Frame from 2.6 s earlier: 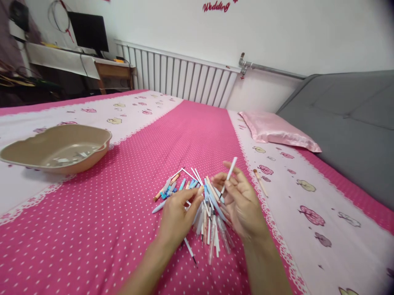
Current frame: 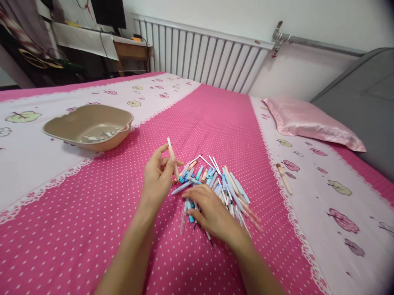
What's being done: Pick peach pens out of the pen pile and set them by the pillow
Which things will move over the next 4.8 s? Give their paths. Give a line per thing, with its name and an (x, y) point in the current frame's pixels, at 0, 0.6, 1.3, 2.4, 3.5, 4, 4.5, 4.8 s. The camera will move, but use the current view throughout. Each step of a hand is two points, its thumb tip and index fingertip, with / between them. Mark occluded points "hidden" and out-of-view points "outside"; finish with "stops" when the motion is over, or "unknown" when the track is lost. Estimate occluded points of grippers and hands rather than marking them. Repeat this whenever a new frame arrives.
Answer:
peach pen with brown top: (174, 161) (173, 159) (175, 158) (176, 160) (184, 162) (231, 171) (230, 173) (226, 173)
white pen refill: (170, 145) (169, 144) (173, 144) (174, 144) (185, 148) hidden hidden hidden
left hand: (177, 156)/(173, 145) (176, 155)/(173, 145) (179, 156)/(176, 145) (180, 157)/(178, 146) (189, 161)/(187, 150) (217, 182)/(219, 181) (219, 186)/(224, 183) (218, 185)/(223, 182)
right hand: (187, 210)/(182, 198) (220, 186)/(213, 178) (239, 183)/(235, 175) (208, 187)/(199, 177) (215, 176)/(211, 174) (251, 162)/(253, 156) (244, 164)/(246, 156) (236, 167)/(238, 157)

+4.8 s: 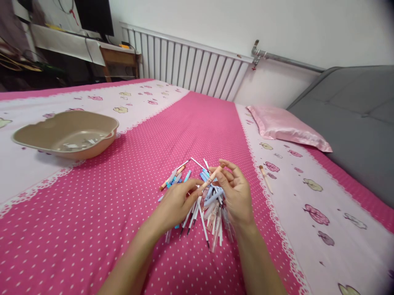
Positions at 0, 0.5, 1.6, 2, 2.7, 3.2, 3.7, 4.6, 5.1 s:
peach pen with brown top: (211, 178) (209, 176) (208, 173) (211, 177) (210, 177) (209, 176) (209, 178) (208, 180) (157, 161)
left hand: (203, 190)/(208, 187) (202, 188)/(207, 184) (203, 186)/(207, 184) (204, 188)/(208, 192) (204, 188)/(209, 190) (204, 189)/(208, 192) (205, 189)/(210, 192) (204, 191)/(197, 199) (154, 173)/(155, 179)
right hand: (218, 172)/(221, 162) (209, 176)/(210, 166) (210, 178)/(209, 165) (207, 181)/(209, 168) (210, 180)/(213, 163) (208, 182)/(210, 162) (209, 181)/(208, 164) (203, 187)/(202, 172) (210, 180)/(210, 168)

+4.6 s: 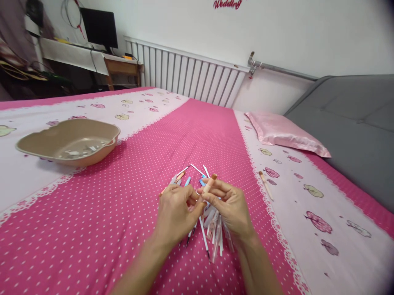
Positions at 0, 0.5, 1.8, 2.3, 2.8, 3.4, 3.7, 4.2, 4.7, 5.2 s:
peach pen with brown top: (208, 187) (157, 169) (175, 196) (173, 195) (176, 187) (197, 188) (197, 188) (196, 189) (202, 188) (173, 172)
left hand: (204, 198)/(197, 206) (154, 180)/(155, 186) (169, 210)/(171, 208) (167, 210)/(171, 206) (193, 205)/(191, 197) (192, 195)/(189, 203) (190, 193)/(191, 201) (192, 193)/(191, 205) (200, 193)/(201, 207) (178, 174)/(181, 175)
right hand: (203, 195)/(202, 179) (210, 187)/(210, 175) (202, 193)/(201, 184) (201, 194)/(200, 184) (192, 204)/(186, 191) (213, 184)/(210, 179) (214, 184)/(211, 178) (210, 187)/(207, 181) (213, 185)/(214, 172) (183, 198)/(187, 191)

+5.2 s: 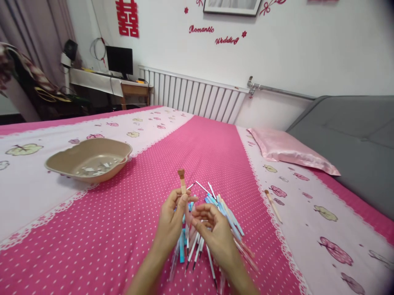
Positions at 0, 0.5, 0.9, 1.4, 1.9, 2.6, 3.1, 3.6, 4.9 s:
peach pen with brown top: (184, 193) (198, 185) (279, 182) (284, 205) (277, 199) (277, 200) (280, 200) (280, 200) hidden
left hand: (188, 194)/(190, 194) (187, 193)/(187, 187) (182, 187)/(181, 186) (182, 188)/(179, 186) (181, 189)/(179, 186) (182, 189)/(180, 189) (167, 217)/(157, 193) outside/(64, 291) outside
right hand: (192, 218)/(195, 210) (200, 210)/(198, 205) (278, 200)/(276, 198) (289, 212)/(289, 214) (283, 209)/(285, 211) (283, 209)/(284, 212) outside outside unknown

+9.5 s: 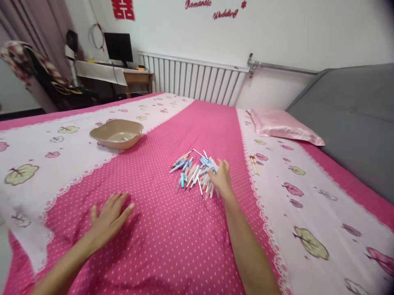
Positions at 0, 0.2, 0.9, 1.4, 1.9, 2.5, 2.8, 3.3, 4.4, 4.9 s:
white pen refill: hidden hidden hidden hidden hidden hidden (201, 167) (201, 168) (209, 156) (206, 158)
peach pen barrel: hidden hidden hidden hidden hidden hidden hidden (183, 158) (192, 167) (193, 168)
left hand: (132, 205)/(130, 191) (170, 172)/(162, 163) (193, 172)/(192, 162) (194, 174)/(195, 165) (190, 171)/(189, 163) (187, 166)/(187, 162) (184, 162)/(187, 165) (185, 160)/(187, 165) (194, 169)/(197, 168) (194, 169)/(198, 168)
right hand: (210, 167)/(219, 157) (210, 169)/(217, 161) (202, 172)/(204, 161) (202, 170)/(198, 164) (213, 165)/(212, 163) (205, 170)/(200, 166) (204, 164)/(202, 159) (198, 168)/(193, 167) (207, 158)/(222, 144) (204, 161)/(215, 145)

